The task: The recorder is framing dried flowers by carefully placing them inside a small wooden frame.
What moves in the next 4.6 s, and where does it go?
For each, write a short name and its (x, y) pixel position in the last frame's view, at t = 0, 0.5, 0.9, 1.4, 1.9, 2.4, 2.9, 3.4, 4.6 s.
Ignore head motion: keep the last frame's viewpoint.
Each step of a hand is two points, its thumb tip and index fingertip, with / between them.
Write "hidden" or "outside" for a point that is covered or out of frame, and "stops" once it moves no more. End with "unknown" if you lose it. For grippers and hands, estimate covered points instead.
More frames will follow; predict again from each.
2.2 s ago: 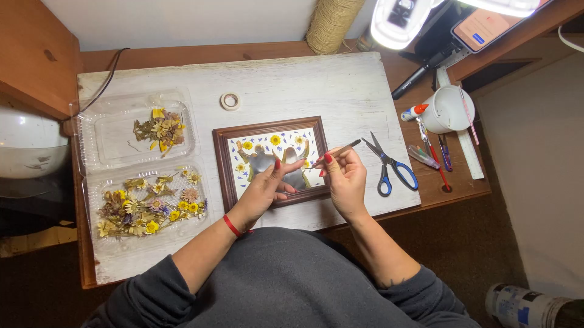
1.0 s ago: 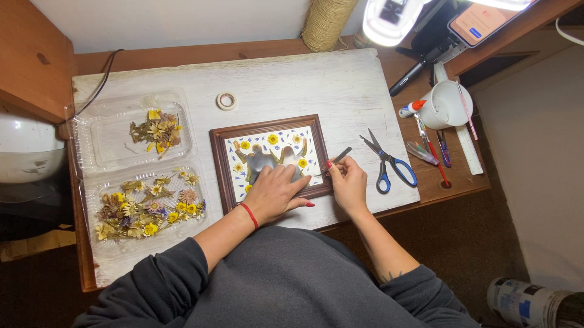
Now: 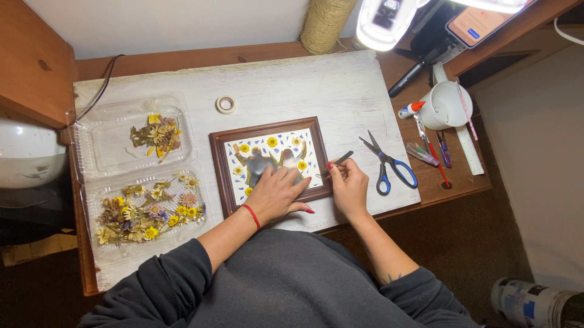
metal tweezers: (334, 164) (330, 165) (370, 152) (377, 149) (367, 149) (347, 153) (337, 156) (336, 157) (326, 185)
small pale yellow dried daisy: hidden hidden (344, 162) (344, 162) (346, 163) (324, 170) (315, 174) (314, 174) hidden
left hand: (311, 213)/(306, 179) (311, 213)/(307, 180) (316, 211)/(311, 177) (344, 194)/(336, 165) (346, 195)/(334, 167) (292, 172)/(295, 163) (303, 197)/(304, 178) (315, 209)/(312, 176) (287, 198)/(270, 175)
right hand: (332, 164)/(331, 165) (326, 167)/(326, 168) (363, 155)/(362, 157) (371, 149)/(371, 151) (362, 152)/(362, 151) (341, 156)/(342, 154) (331, 160)/(333, 157) (332, 160)/(333, 158) (325, 191)/(320, 178)

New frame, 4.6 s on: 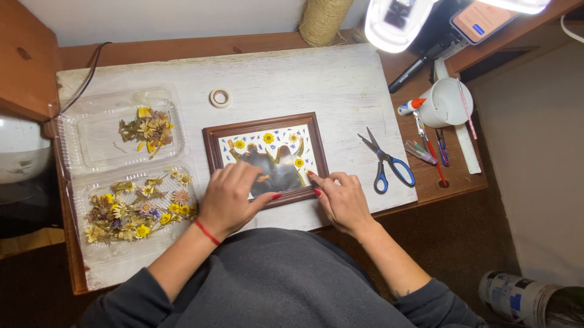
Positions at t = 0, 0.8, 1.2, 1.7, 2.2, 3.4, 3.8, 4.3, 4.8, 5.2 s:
metal tweezers: (318, 185) (315, 181) (310, 180) (348, 150) (344, 149) (348, 161) stops
small roll of white tape: (220, 97) (220, 97) (220, 97) (220, 97) hidden (268, 235) stops
left hand: (278, 198)/(261, 175) (224, 207)/(200, 184) (205, 203)/(189, 188) (209, 130)/(207, 122) (224, 100)/(224, 97) (263, 252)/(260, 199) (269, 260)/(269, 211) (264, 254)/(271, 222) (263, 255)/(273, 225) (264, 252)/(272, 218)
right hand: (318, 191)/(313, 178) (313, 186)/(313, 183) (311, 187)/(314, 187) (343, 152)/(343, 157) (342, 153)/(349, 149) (288, 237)/(275, 225) (278, 243)/(275, 226) (272, 245)/(276, 233) (276, 241)/(274, 237) (277, 241)/(275, 232)

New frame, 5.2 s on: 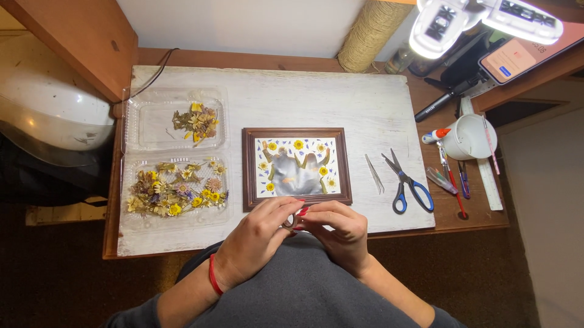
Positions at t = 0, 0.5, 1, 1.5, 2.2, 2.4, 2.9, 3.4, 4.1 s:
small roll of white tape: (292, 220) (291, 220) (291, 219) (289, 217) (289, 217) (290, 216) (281, 215) (214, 203) (199, 199)
left hand: (290, 232)/(302, 200) (289, 231)/(301, 200) (289, 234)/(302, 203) (293, 230)/(299, 200) (295, 230)/(297, 207) (296, 231)/(298, 207) (289, 230)/(289, 204) (228, 215)/(219, 194) (211, 210)/(201, 189)
right hand: (302, 225)/(302, 215) (301, 227)/(302, 221) (299, 225)/(303, 219) (301, 221)/(305, 211) (303, 215)/(307, 208) (304, 214)/(306, 204) (297, 208)/(298, 203) (286, 144)/(290, 142) (274, 145)/(281, 141)

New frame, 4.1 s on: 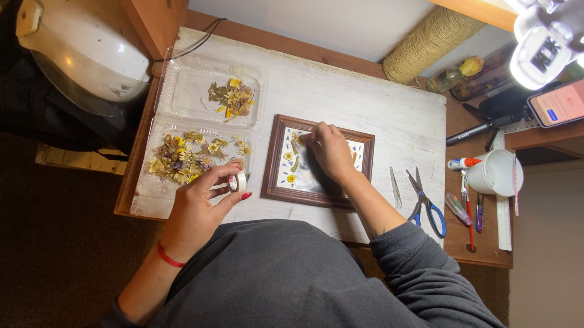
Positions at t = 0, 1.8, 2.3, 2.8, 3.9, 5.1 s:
small roll of white tape: (237, 181) (271, 184) (247, 187) (229, 182) (230, 184) (244, 187)
left hand: (245, 194)/(239, 171) (271, 198)/(271, 176) (253, 198)/(251, 174) (236, 195)/(231, 170) (236, 196)/(231, 172) (248, 200)/(246, 177)

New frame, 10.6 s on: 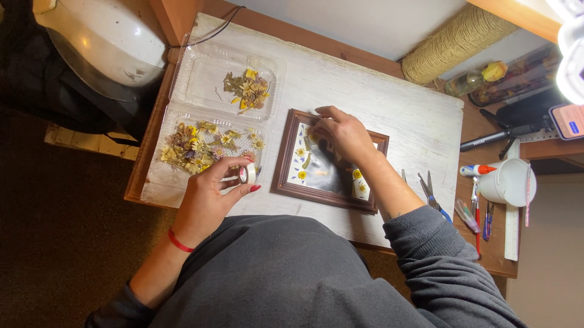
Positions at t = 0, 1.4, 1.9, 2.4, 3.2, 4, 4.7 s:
small roll of white tape: (247, 173) (248, 173) (247, 173) (250, 174) (282, 186) (320, 211) (321, 207)
left hand: (253, 187)/(250, 164) (255, 186)/(251, 163) (254, 186)/(250, 164) (256, 186)/(252, 163) (281, 199)/(284, 178) (317, 223)/(332, 206) (316, 219)/(328, 197)
right hand: (326, 132)/(319, 126) (320, 132)/(319, 129) (320, 133)/(319, 128) (327, 129)/(326, 123) (387, 187)/(384, 180) (335, 212)/(333, 208) (335, 204)/(335, 199)

